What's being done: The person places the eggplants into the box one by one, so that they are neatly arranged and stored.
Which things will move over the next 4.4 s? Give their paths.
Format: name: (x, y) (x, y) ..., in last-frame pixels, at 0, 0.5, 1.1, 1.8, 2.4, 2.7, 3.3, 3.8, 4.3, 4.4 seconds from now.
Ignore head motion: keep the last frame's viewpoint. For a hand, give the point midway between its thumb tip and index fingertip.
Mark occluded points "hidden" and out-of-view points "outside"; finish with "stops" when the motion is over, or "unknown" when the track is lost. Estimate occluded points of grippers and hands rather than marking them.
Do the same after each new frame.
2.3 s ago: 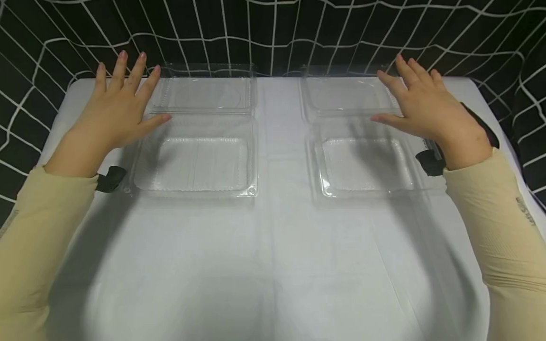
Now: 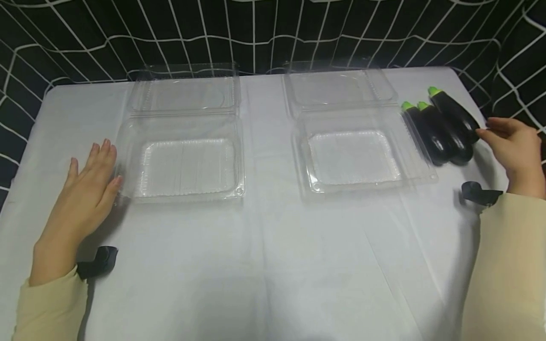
dark purple eggplant with green stem: (456, 115) (455, 112) (458, 112) (473, 104) (470, 78) (434, 70) (397, 66) (368, 73) (342, 82) (338, 84)
right hand: (479, 127) (467, 131) (471, 132) (484, 128) (488, 113) (473, 105) (451, 105) (432, 107) (406, 114) (402, 115)

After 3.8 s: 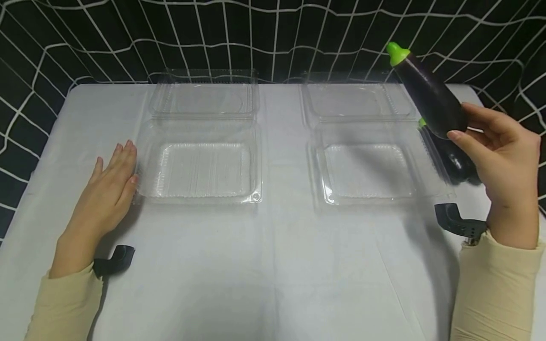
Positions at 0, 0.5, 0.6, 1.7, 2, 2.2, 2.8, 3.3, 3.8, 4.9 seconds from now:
dark purple eggplant with green stem: (429, 93) (403, 100) (398, 102) (342, 114) (328, 117) (322, 119) (299, 128) (277, 135) (252, 144) (207, 169)
right hand: (454, 123) (427, 129) (423, 130) (378, 137) (368, 138) (363, 140) (343, 145) (324, 150) (302, 153) (257, 170)

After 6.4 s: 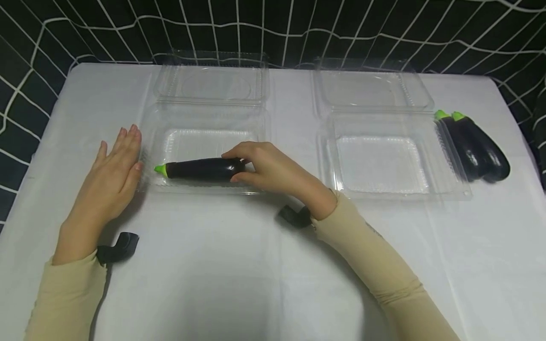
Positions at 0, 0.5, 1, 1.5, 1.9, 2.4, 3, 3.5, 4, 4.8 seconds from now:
right hand: (244, 170) (246, 173) (248, 174) (247, 171) (246, 170) (248, 166) (254, 160) (269, 159) (295, 156) (329, 148)

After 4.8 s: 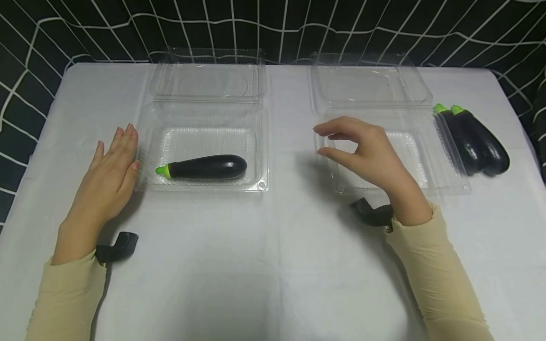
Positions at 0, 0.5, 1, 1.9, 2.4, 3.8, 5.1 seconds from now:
right hand: (326, 144) (341, 138) (359, 135) (401, 127) (423, 121) (469, 112) (499, 124)

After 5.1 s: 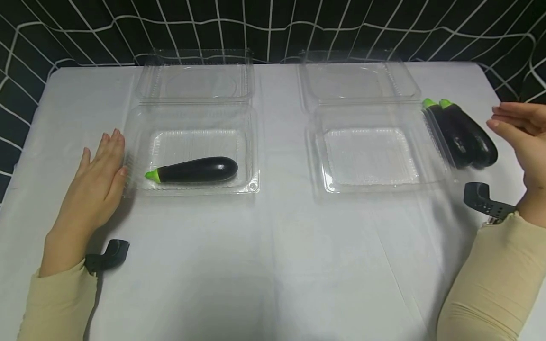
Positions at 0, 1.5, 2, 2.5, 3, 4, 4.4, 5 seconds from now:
dark purple eggplant with green stem: (448, 134) (448, 134) (448, 134) (445, 132) (444, 132) (454, 125) (462, 121) (467, 109)
right hand: (484, 117) (464, 136) (458, 140) (453, 145) (452, 145) (462, 138) (469, 132) (480, 125)

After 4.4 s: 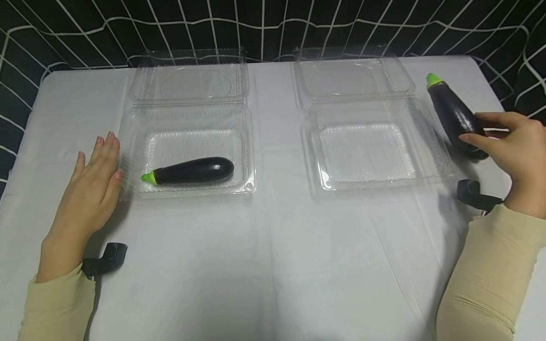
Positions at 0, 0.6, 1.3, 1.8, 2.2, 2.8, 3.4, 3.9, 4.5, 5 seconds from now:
dark purple eggplant with green stem: (456, 116) (462, 104) (458, 93) (448, 91) (440, 90) (425, 91) (407, 97) (388, 105) (364, 107) (335, 105)
right hand: (464, 127) (474, 119) (471, 116) (465, 114) (460, 112) (448, 114) (432, 121) (413, 126) (391, 129) (361, 122)

